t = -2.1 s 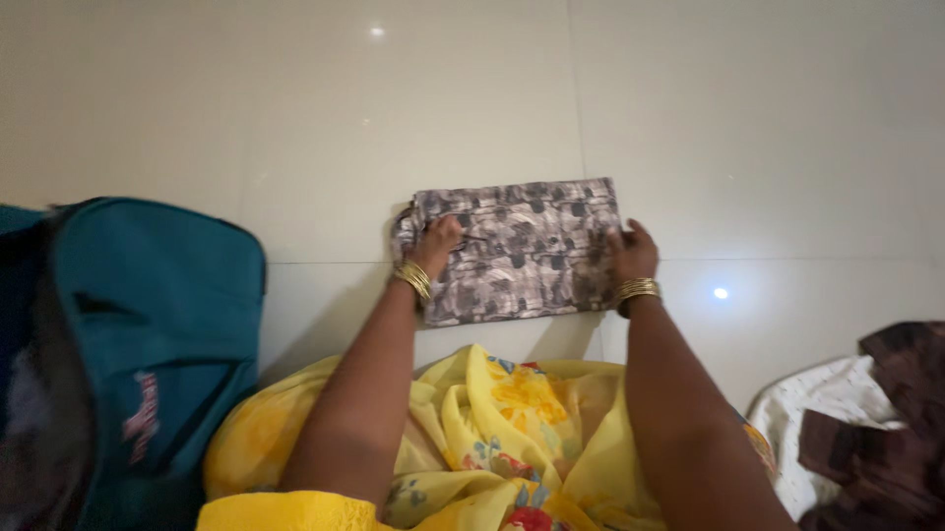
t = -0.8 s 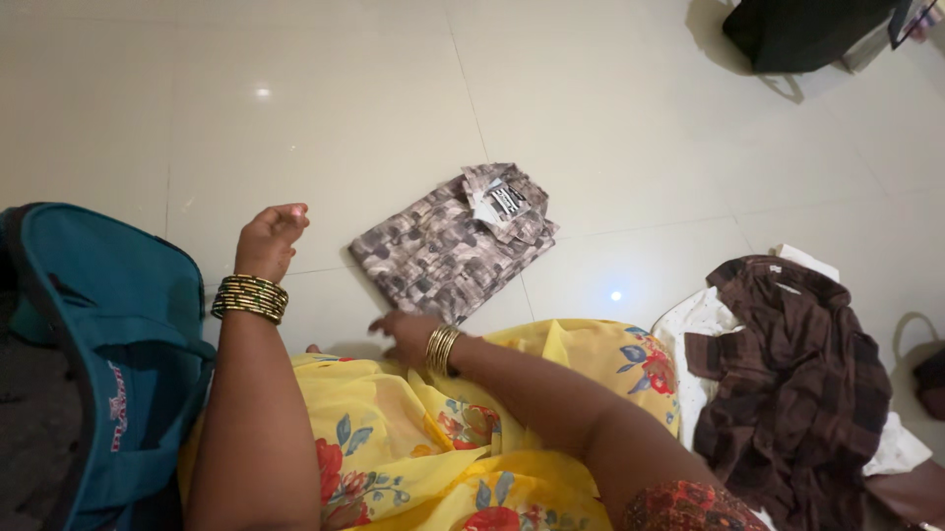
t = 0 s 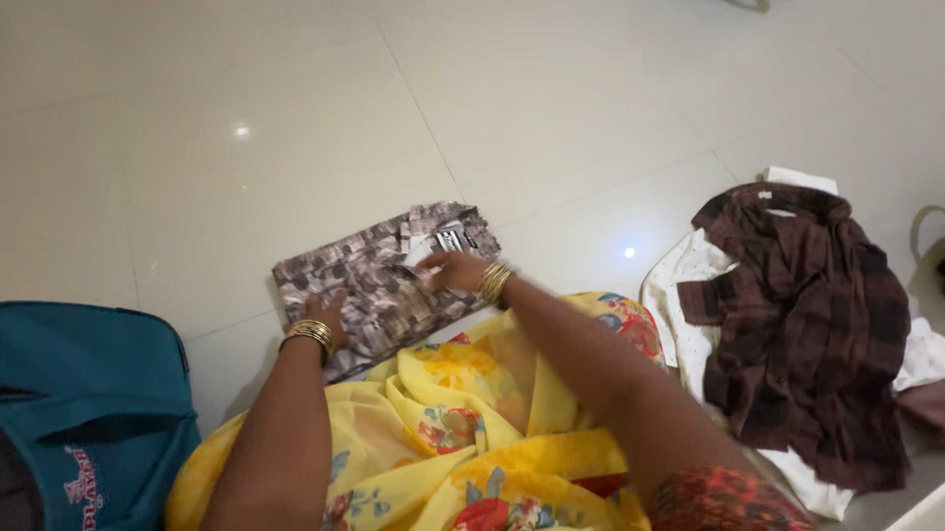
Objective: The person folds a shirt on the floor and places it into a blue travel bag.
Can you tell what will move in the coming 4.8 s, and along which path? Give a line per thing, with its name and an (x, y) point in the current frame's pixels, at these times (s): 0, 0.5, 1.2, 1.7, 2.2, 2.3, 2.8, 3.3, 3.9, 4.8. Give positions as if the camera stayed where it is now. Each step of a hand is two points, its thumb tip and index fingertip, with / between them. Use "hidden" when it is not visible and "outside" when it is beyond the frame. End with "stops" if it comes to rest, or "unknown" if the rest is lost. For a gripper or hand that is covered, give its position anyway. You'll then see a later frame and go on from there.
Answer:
left hand: (353, 341)/(341, 291) (372, 291)/(369, 270) (434, 265)/(432, 262) (431, 271)/(421, 280) (419, 239)/(410, 225) (429, 241)/(420, 207) (409, 229)/(412, 224) (409, 221)/(407, 224) (392, 223)/(394, 217) (385, 295)/(337, 256)
right hand: (429, 287)/(422, 266) (489, 235)/(491, 242) (471, 234)/(463, 222) (468, 257)/(481, 247) (483, 239)/(482, 217) (481, 235)/(476, 219) (481, 233)/(475, 220) (466, 230)/(473, 228) (479, 245)/(481, 238) (481, 217)/(492, 209)

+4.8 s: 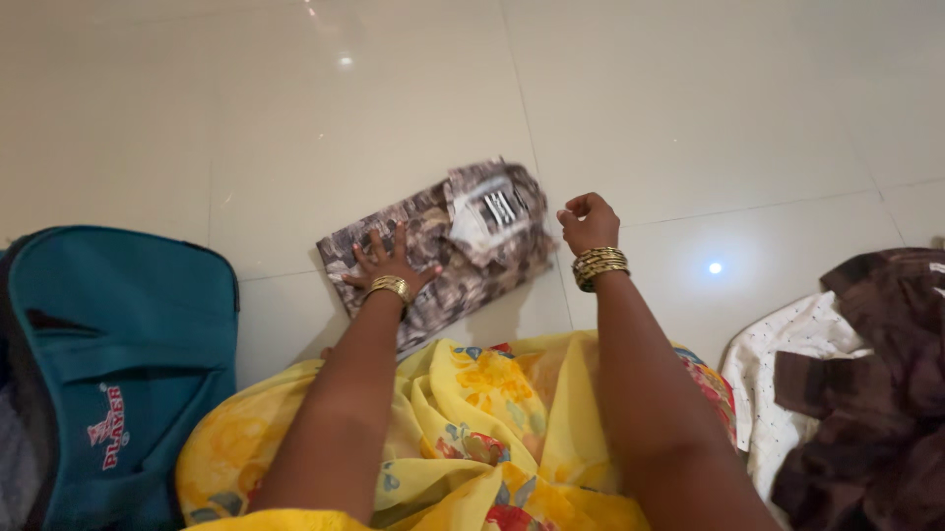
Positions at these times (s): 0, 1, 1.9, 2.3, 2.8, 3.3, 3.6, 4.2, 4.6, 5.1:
brown and grey patterned shirt: (437, 255) (469, 263) (469, 259) (470, 258) (472, 264) (468, 265) (467, 260) stops
left hand: (444, 275)/(404, 224) (401, 228)/(416, 209) (402, 231)/(416, 225) (424, 195)/(418, 191) (457, 263)/(455, 248) (443, 241)/(434, 237) (458, 228)/(450, 210) (444, 211)/(441, 196) (447, 215)/(433, 179) (451, 214)/(447, 207)
right hand: (564, 213)/(578, 207) (517, 290)/(509, 272) (516, 292)/(503, 272) (521, 285)/(504, 268) (516, 286)/(505, 269) (490, 211)/(497, 219) (482, 218)/(487, 214) (483, 206)/(489, 200) (477, 210)/(485, 205) (473, 213)/(472, 211)

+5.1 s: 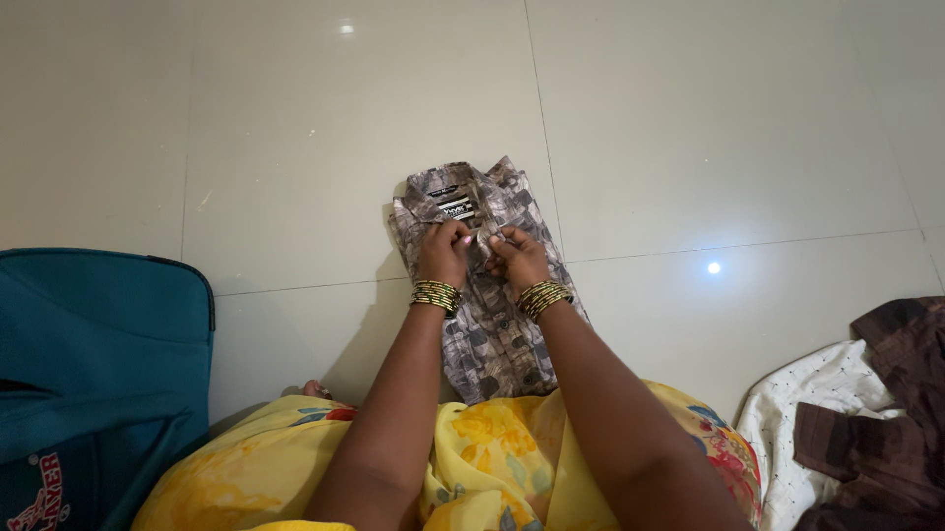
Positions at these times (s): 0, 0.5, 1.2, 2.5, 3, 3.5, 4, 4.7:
right hand: (493, 239)/(492, 236) (488, 242)/(491, 247) (480, 245)/(482, 245) (478, 244)/(480, 249) (472, 248)/(479, 246) (473, 249)/(478, 245) (477, 247)/(481, 247) (481, 242)/(485, 245)

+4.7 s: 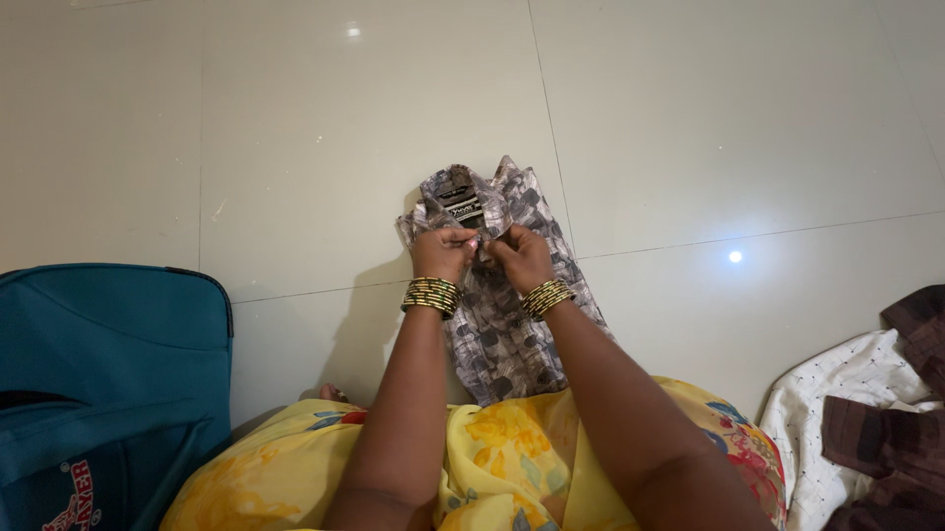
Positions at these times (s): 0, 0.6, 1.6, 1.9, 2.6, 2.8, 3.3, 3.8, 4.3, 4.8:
brown and grey patterned shirt: (492, 288) (494, 286) (491, 284) (492, 284) (494, 286) (495, 287) (496, 285) (492, 280) (493, 282) (508, 235)
left hand: (477, 242)/(478, 233) (482, 242)/(479, 230) (479, 236)/(469, 229) (478, 242)/(473, 236) (480, 233)/(472, 231) (481, 235)/(472, 229) (473, 239)/(446, 222) (477, 237)/(459, 222) (427, 226)/(416, 214) (453, 296)/(441, 286)
right hand: (488, 243)/(492, 246) (490, 247)/(502, 231) (501, 232)/(514, 213) (498, 236)/(516, 213) (487, 246)/(512, 219) (486, 244)/(513, 219) (486, 248)/(504, 229) (496, 239)/(497, 243) (522, 264)/(542, 237) (557, 255)/(558, 214)

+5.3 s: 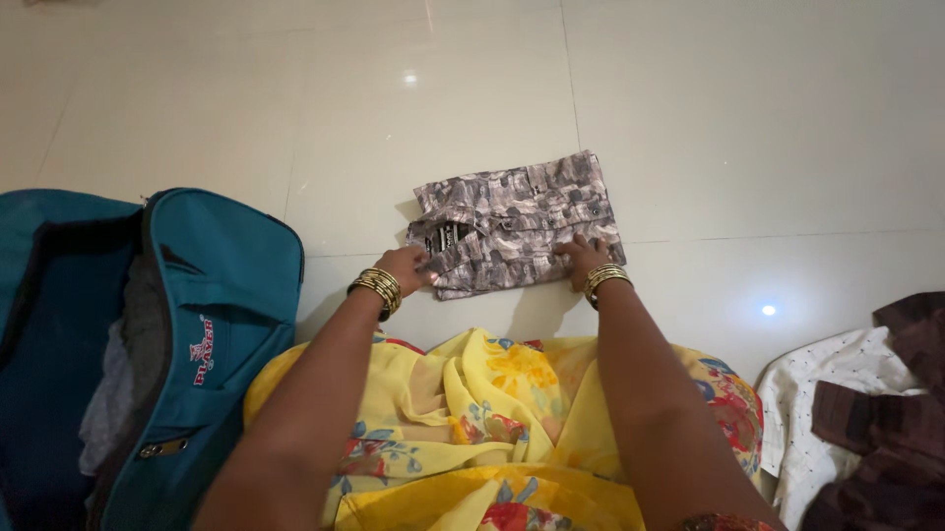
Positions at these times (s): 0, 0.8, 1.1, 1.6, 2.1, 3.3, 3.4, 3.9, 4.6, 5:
brown and grey patterned shirt: (517, 227) (501, 236) (499, 236) (503, 236) (508, 238) (497, 222) (497, 222) (497, 222) (489, 234) (513, 232)
left hand: (435, 278)/(424, 260) (410, 214)/(401, 201) (400, 204)/(395, 208) (477, 278)/(468, 270) (496, 332)/(493, 293) (497, 242)/(468, 206) (499, 243)/(467, 206) (471, 227)/(422, 197) (434, 183)/(409, 172) (397, 232)/(393, 263)
right hand: (578, 288)/(556, 249) (574, 283)/(557, 248) (579, 284)/(558, 252) (575, 286)/(559, 247) (498, 304)/(497, 267) (512, 199)/(514, 176) (521, 202)/(522, 181) (522, 178)/(526, 156) (528, 208)/(556, 175) (536, 246)/(581, 244)

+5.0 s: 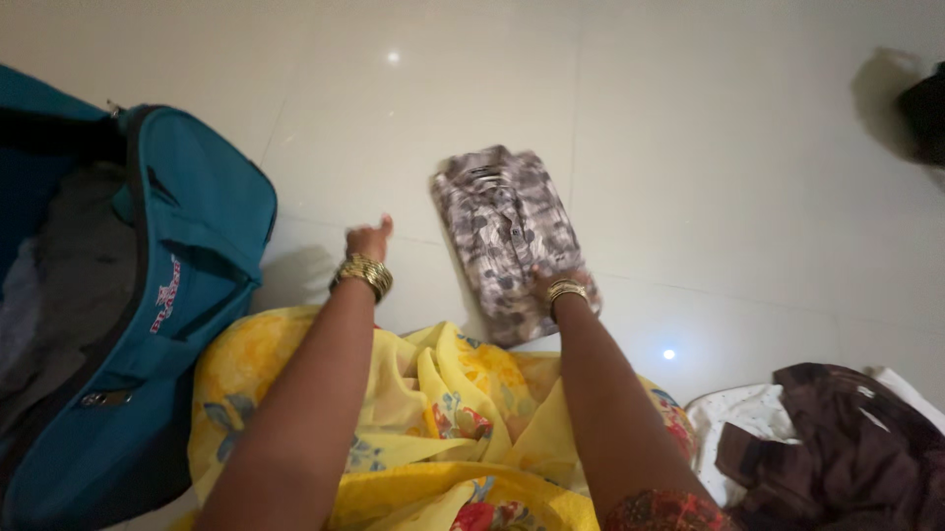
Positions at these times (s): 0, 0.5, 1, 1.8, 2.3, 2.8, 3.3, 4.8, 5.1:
brown and grey patterned shirt: (511, 242) (507, 252) (502, 249) (502, 243) (513, 242) (513, 242) (510, 245) (506, 251) (440, 181)
left hand: (394, 211)/(378, 241) (470, 316)/(473, 273) (476, 349)/(479, 283) (486, 346)/(491, 281) (473, 348)/(495, 298) (459, 235)/(447, 229) (465, 242)/(437, 224) (420, 262)/(405, 208) (89, 332)/(88, 320)
right hand: (528, 260)/(565, 269) (507, 320)/(514, 312) (497, 214)/(490, 199) (502, 227)/(514, 192) (561, 231)/(588, 213) (574, 267)/(573, 278) (536, 269)/(557, 282) (512, 230)/(527, 232) (445, 141)/(460, 140)

